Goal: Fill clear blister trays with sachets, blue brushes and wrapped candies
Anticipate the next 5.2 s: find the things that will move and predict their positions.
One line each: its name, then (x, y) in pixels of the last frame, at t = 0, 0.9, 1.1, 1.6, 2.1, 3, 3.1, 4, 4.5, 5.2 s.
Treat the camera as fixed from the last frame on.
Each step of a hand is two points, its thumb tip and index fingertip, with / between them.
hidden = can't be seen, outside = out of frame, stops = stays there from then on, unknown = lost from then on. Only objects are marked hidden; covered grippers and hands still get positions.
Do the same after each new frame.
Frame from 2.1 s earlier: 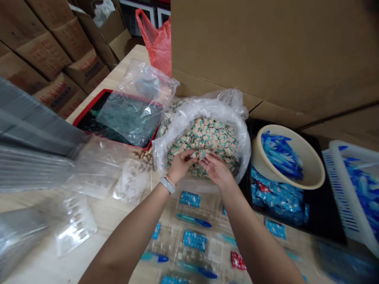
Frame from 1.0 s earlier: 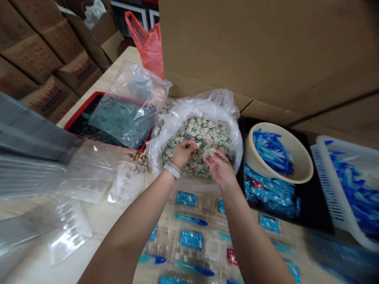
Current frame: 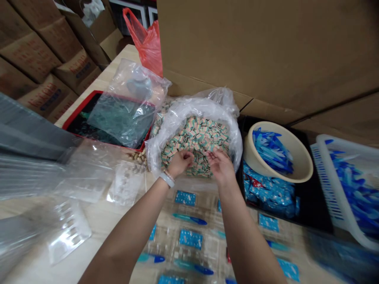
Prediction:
green and beige wrapped candy: hidden hidden hidden hidden (205, 147) (208, 165) (210, 181) (214, 214) (207, 209) (208, 209)
green and beige wrapped candy: hidden hidden hidden hidden (189, 149) (183, 162) (167, 177) (165, 231) (165, 235) (165, 234)
left hand: (195, 157)/(195, 157) (190, 152)/(193, 151) (189, 151)/(191, 149) (195, 153)/(195, 149) (190, 150)/(191, 148) (185, 167)/(186, 161) (170, 181)/(171, 173) (162, 244)/(169, 235) (161, 249)/(167, 237) (204, 209)/(207, 206)
right hand: (209, 151)/(213, 150) (201, 152)/(203, 149) (197, 151)/(199, 146) (199, 154)/(199, 151) (204, 148)/(203, 145) (208, 168)/(207, 164) (210, 181)/(209, 176) (215, 215)/(211, 209) (211, 211)/(205, 205) (213, 209)/(208, 207)

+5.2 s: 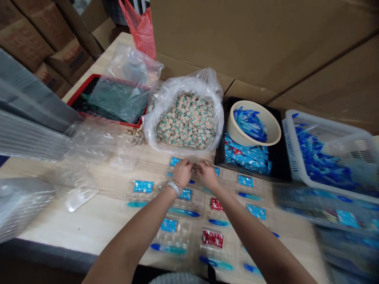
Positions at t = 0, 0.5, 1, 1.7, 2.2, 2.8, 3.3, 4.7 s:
left hand: (191, 168)/(194, 166) (191, 166)/(195, 163) (190, 164)/(194, 162) (155, 192)/(159, 189) (154, 190)/(157, 187) (153, 188)/(157, 186) (152, 186)/(158, 183) (233, 154)/(228, 152)
right hand: (199, 169)/(195, 168) (200, 165)/(197, 167) (198, 165)/(195, 166) (162, 187)/(161, 190) (159, 182)/(158, 184) (167, 184)/(165, 187) (162, 181)/(160, 185) unknown

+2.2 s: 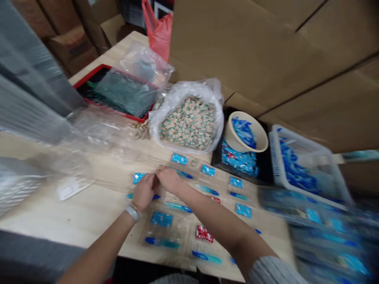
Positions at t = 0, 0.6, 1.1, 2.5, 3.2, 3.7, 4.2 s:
cream plastic bowl of blue brushes: (246, 133) (246, 133) (246, 133) hidden (314, 156) (306, 158) (315, 159)
black tray of blue sachets: (243, 153) (243, 153) (243, 153) (243, 153) (242, 147) (241, 146) (253, 139)
left hand: (157, 182)/(159, 180) (156, 180)/(160, 179) (157, 178)/(162, 175) (236, 153)/(230, 152) (230, 148)/(219, 150) (231, 141)/(227, 146) (252, 118)/(248, 127)
right hand: (163, 175)/(160, 177) (171, 177)/(169, 180) (166, 174)/(163, 178) unknown

